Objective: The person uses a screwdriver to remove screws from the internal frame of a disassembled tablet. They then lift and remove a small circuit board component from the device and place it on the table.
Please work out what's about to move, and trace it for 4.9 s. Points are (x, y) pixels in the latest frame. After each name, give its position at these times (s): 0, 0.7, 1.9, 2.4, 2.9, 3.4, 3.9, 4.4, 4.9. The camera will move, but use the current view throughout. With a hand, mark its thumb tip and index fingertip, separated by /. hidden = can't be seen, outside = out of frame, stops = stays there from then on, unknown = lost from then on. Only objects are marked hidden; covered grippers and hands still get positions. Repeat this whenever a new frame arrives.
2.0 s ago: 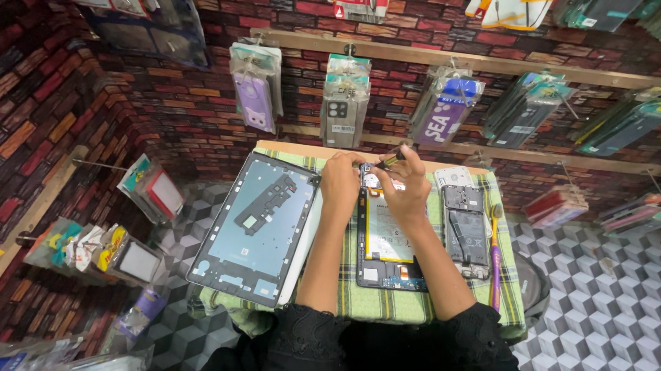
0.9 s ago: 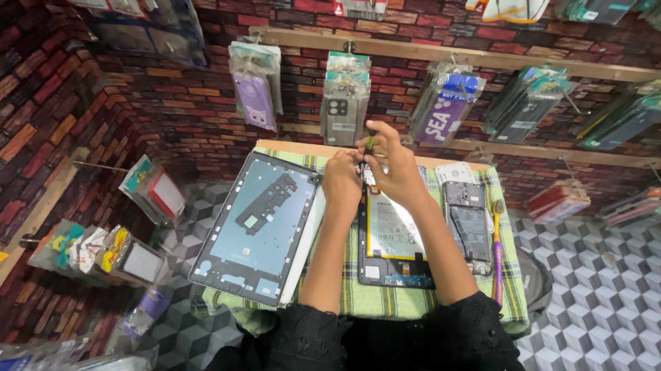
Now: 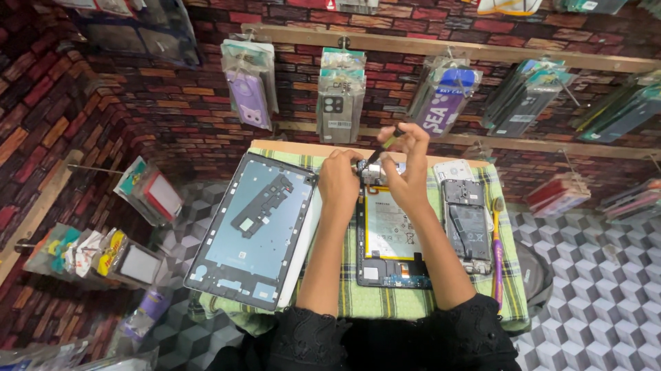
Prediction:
left hand: (349, 173)/(359, 159) (348, 171)/(359, 159) (359, 162)/(361, 161) stops
right hand: (380, 155)/(400, 127) (378, 158)/(396, 132) (371, 159)/(390, 131) (373, 158)/(388, 129) (368, 158)/(387, 129) (372, 155)/(395, 127) (367, 160)/(386, 132) (367, 158)/(387, 131) (374, 158)/(388, 129)

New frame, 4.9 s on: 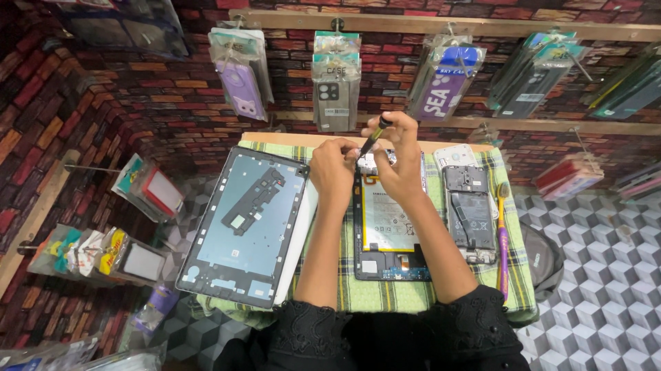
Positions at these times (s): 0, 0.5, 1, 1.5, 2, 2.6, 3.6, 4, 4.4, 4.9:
black and green screwdriver: (371, 139) (370, 137) (404, 121) (414, 120) (419, 120) (429, 118) (422, 121) (412, 123) stops
left hand: (353, 150)/(353, 148) (354, 149)/(353, 148) (362, 149)/(363, 138) (362, 142)/(364, 140) (269, 216)/(268, 211) (368, 159)/(360, 146) (366, 141)/(360, 143) (362, 141)/(359, 142) (360, 141)/(359, 143) (382, 147)/(369, 138)
right hand: (370, 145)/(384, 115) (365, 143)/(384, 112) (398, 127)/(432, 100) (409, 123)/(446, 99) (413, 123)/(451, 98) (428, 118)/(470, 96) (418, 121)/(457, 92) (405, 125)/(437, 95) (415, 122)/(457, 93) (414, 121)/(447, 94)

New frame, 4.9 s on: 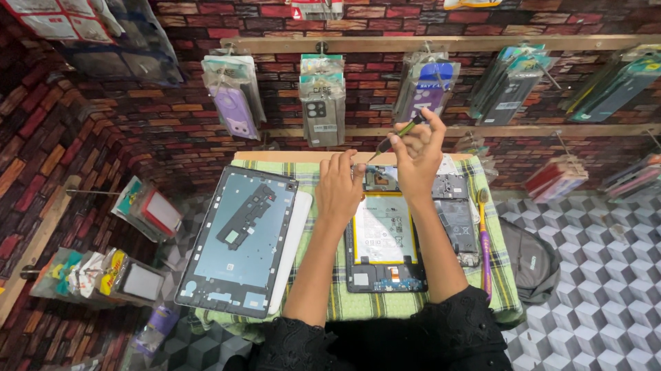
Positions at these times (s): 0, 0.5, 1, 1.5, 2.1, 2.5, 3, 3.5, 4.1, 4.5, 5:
black and green screwdriver: (397, 137) (415, 131) (407, 133) (391, 141) (380, 146) (402, 137) (412, 134) (415, 134) (424, 133) (428, 133) (426, 149)
left hand: (366, 162)/(355, 153) (379, 194)/(359, 166) (378, 193)/(358, 168) (373, 193)/(337, 159) (360, 190)/(337, 159) (343, 182)/(329, 153) (340, 201)/(331, 154) (344, 193)/(353, 171) (346, 198)/(358, 170) stops
right hand: (395, 137)/(422, 111) (413, 135)/(426, 106) (404, 137)/(417, 109) (389, 141)/(415, 118) (379, 146)/(401, 126) (400, 136)/(430, 115) (412, 132)/(447, 112) (414, 130)/(448, 111) (423, 128)/(460, 110) (431, 127)/(471, 111) (420, 149)/(449, 124)

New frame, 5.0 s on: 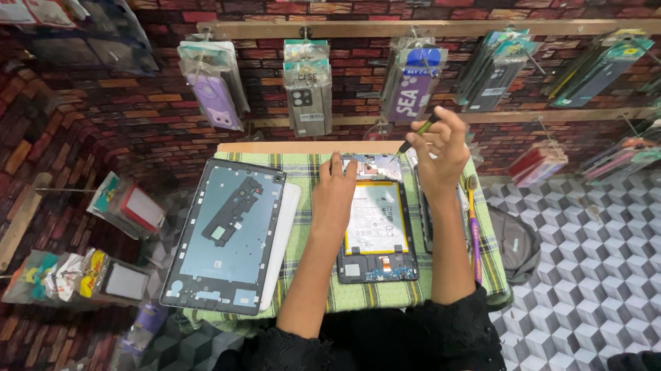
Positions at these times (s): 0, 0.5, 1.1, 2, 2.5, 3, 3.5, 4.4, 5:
black and green screwdriver: (416, 135) (402, 151) (415, 146) (415, 145) (410, 149) (407, 143) (381, 145) (368, 136) (368, 137)
left hand: (336, 190)/(349, 161) (339, 188)/(349, 160) (364, 186)/(355, 172) (351, 180)/(355, 176) (347, 180)/(343, 162) (343, 178)/(339, 158) (337, 176)/(339, 158) (341, 181)/(339, 157) (339, 181)/(340, 159)
right hand: (410, 134)/(440, 108) (399, 150)/(419, 126) (412, 142)/(441, 122) (412, 142)/(442, 120) (405, 145)/(434, 120) (401, 142)/(436, 123) (378, 142)/(402, 121) (365, 135)/(378, 112) (365, 137)/(379, 112)

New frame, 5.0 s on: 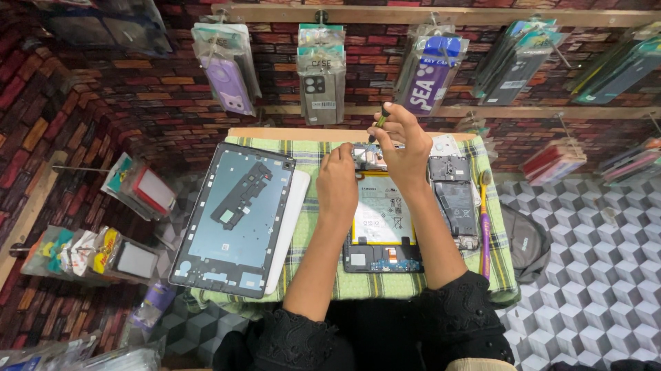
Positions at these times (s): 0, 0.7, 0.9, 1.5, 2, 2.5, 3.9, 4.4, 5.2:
left hand: (346, 170)/(348, 148) (352, 170)/(347, 148) (346, 165)/(347, 148) (347, 170)/(345, 149) (342, 166)/(344, 147) (345, 163)/(347, 144) (353, 169)/(353, 158) (352, 170)/(354, 157) (348, 156)/(346, 157)
right hand: (375, 126)/(390, 102) (371, 129)/(387, 101) (379, 127)/(394, 100) (378, 125)/(392, 100) (383, 124)/(397, 98) (370, 126)/(388, 97) (371, 137)/(384, 108) (375, 135)/(389, 105) (384, 131)/(414, 99)

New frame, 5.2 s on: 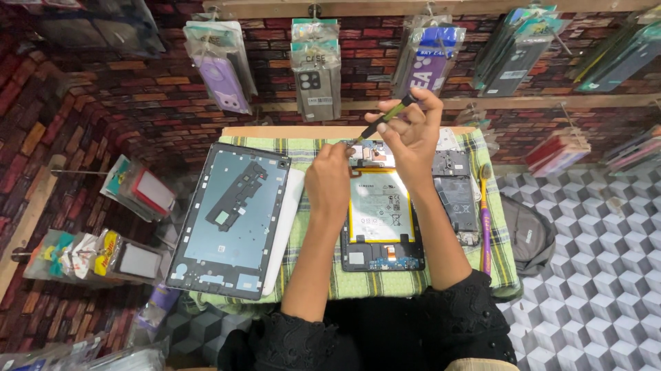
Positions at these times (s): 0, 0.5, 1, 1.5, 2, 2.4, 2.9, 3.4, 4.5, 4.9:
black and green screwdriver: (383, 120) (400, 118) (408, 117) (412, 122) (417, 121) (416, 118) (422, 120) (425, 134) (427, 184) (421, 186)
small dark circuit board component: hidden (343, 145) (343, 145) hidden hidden hidden hidden (308, 152) (315, 150) (315, 150)
left hand: (347, 153)/(344, 153) (271, 191)/(269, 191) (338, 173)/(332, 161) (371, 166)/(362, 147) (360, 153)/(360, 143) (327, 143)/(331, 125) (336, 165)/(325, 136) (356, 173)/(343, 130) (370, 146)/(364, 136) (369, 146)/(364, 137)
right hand: (383, 125)/(413, 91) (403, 116)/(423, 90) (411, 111)/(432, 93) (416, 117)/(438, 102) (422, 116)/(444, 101) (414, 117)/(458, 92) (415, 114)/(452, 91) (415, 115)/(423, 118) (407, 170)/(404, 168) (400, 172)/(402, 174)

